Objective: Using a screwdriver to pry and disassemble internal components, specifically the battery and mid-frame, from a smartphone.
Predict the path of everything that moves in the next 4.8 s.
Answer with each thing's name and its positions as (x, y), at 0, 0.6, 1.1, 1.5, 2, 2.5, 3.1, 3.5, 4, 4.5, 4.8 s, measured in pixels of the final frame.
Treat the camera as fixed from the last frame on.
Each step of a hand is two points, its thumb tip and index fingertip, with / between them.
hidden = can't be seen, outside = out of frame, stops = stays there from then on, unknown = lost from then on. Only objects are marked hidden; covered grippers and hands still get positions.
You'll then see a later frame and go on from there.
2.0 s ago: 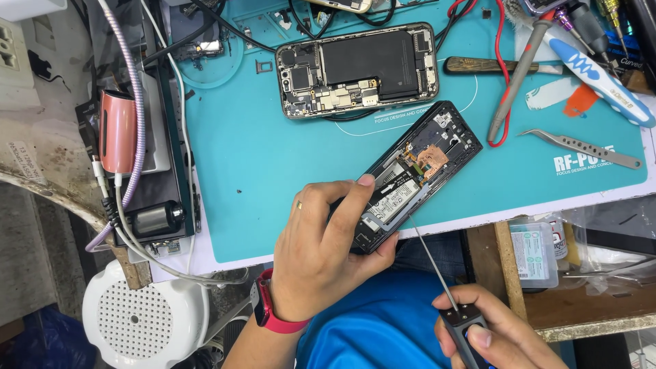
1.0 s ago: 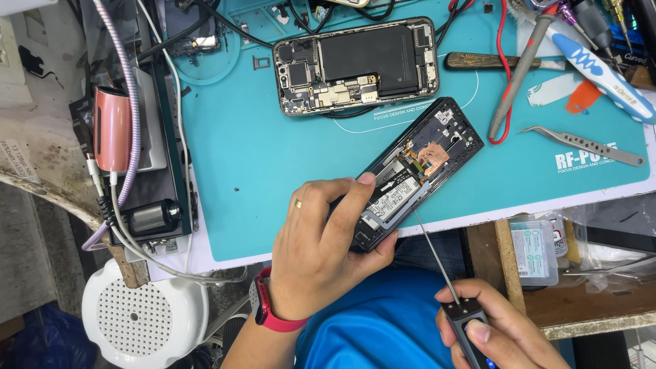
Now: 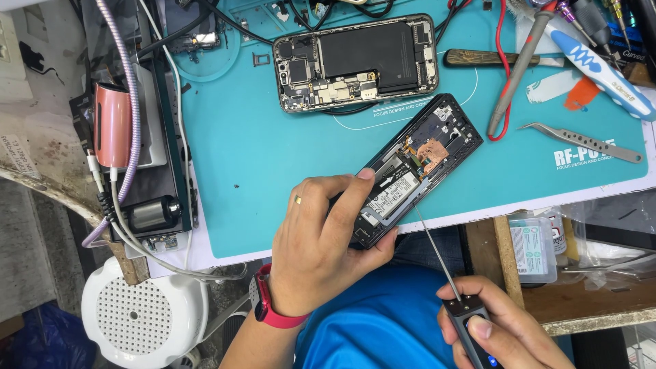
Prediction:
electric screwdriver with long thin shaft: (465, 316) (467, 313) (468, 312) (471, 308) (472, 308) (471, 308) (471, 309) (473, 306) (471, 309) (474, 305) (474, 304)
right hand: (471, 317)/(438, 298) (471, 316)/(437, 295) (473, 315)/(439, 293) (476, 311)/(443, 289) (478, 309)/(444, 287) (476, 309)/(443, 288) (476, 310)/(443, 290) (477, 307)/(444, 288) (475, 309)/(443, 290) (477, 306)/(446, 286) (478, 306)/(447, 283)

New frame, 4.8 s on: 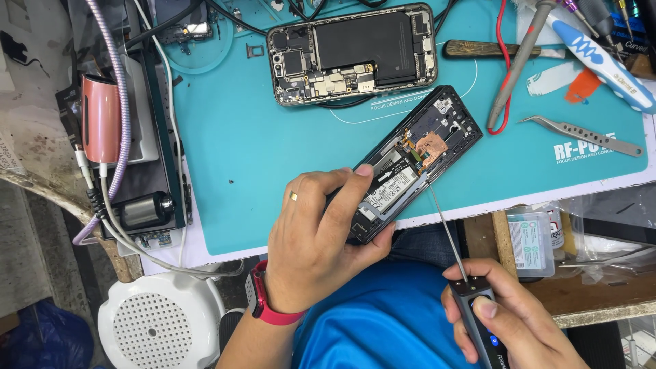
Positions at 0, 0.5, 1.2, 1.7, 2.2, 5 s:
black opened smartphone frame with copper foil: (406, 165) (408, 164) (407, 164) (406, 164) (407, 163) (371, 191)
left hand: (391, 213)/(363, 169) (391, 212)/(365, 174) (389, 211)/(365, 172) (389, 211)/(365, 172) (389, 211)/(364, 171) (325, 272)/(335, 242)

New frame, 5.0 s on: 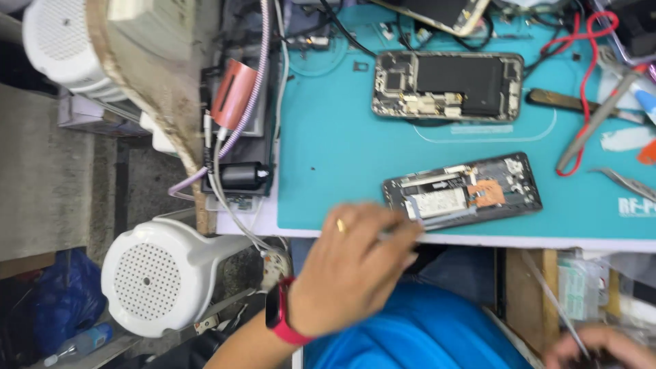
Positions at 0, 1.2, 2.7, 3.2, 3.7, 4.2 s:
left hand: (405, 252)/(416, 230) (456, 227)/(444, 173) stops

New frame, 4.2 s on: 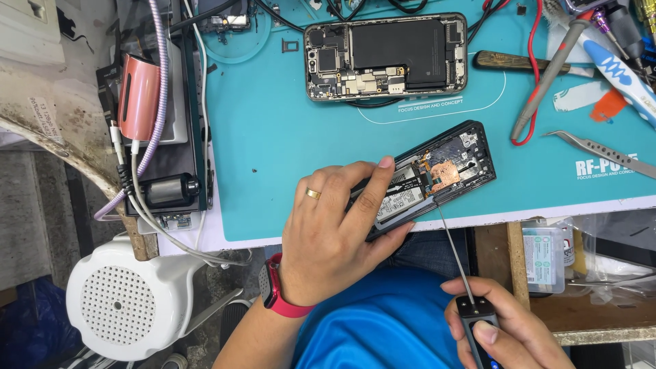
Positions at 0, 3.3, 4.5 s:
electric screwdriver with long thin shaft: (477, 318) hidden (491, 321)
left hand: (410, 216)/(389, 162) (416, 343)/(391, 356) (402, 224)/(381, 161)
right hand: (478, 322)/(444, 288) (617, 329)/(601, 307) (487, 321)/(457, 304)

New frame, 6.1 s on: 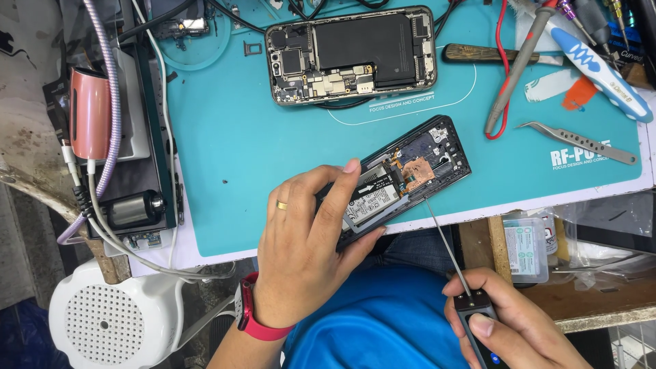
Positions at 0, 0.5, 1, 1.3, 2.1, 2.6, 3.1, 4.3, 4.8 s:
electric screwdriver with long thin shaft: (476, 312) (471, 313) (469, 313) (474, 309) (461, 320) (461, 317) (465, 310) hidden (538, 311)
left hand: (380, 222)/(351, 166) (381, 223)/(351, 166) (380, 222)/(351, 166) (380, 221)/(350, 165) (382, 221)/(351, 166) (381, 220)/(350, 165) (382, 220)/(350, 165) (414, 357)/(389, 357) (403, 321)/(387, 316)
right hand: (472, 315)/(444, 296) (468, 314)/(440, 297) (464, 316)/(438, 298) (469, 313)/(444, 293) (458, 324)/(431, 307) (457, 324)/(432, 303) (461, 315)/(434, 296) unknown

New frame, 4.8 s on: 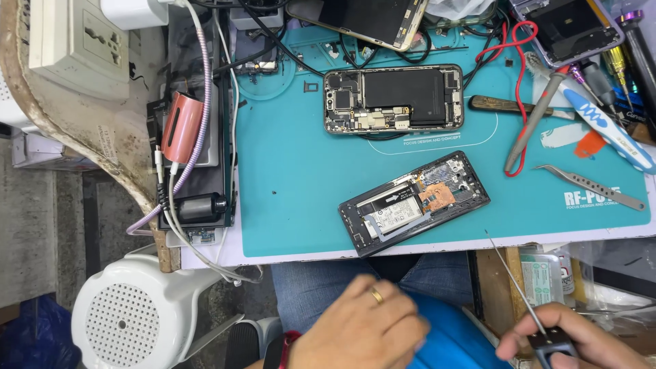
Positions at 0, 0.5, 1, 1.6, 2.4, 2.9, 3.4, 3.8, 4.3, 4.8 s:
electric screwdriver with long thin shaft: (552, 347) (505, 340) (491, 337) (491, 342) (492, 342) (497, 341) (502, 339) (505, 336) (509, 334) (514, 334)
left hand: (424, 329)/(409, 324) (427, 238)/(411, 175) (425, 237)/(403, 176) (425, 237)/(404, 182) stops
right hand: (551, 355)/(515, 336) (505, 350)/(469, 322) (482, 341)/(462, 316) (488, 348)/(461, 324) (490, 346)/(464, 323) (492, 344)/(467, 323) (498, 340)/(470, 319) (499, 337)/(473, 318) (505, 336)/(477, 317) (508, 334)/(481, 314)

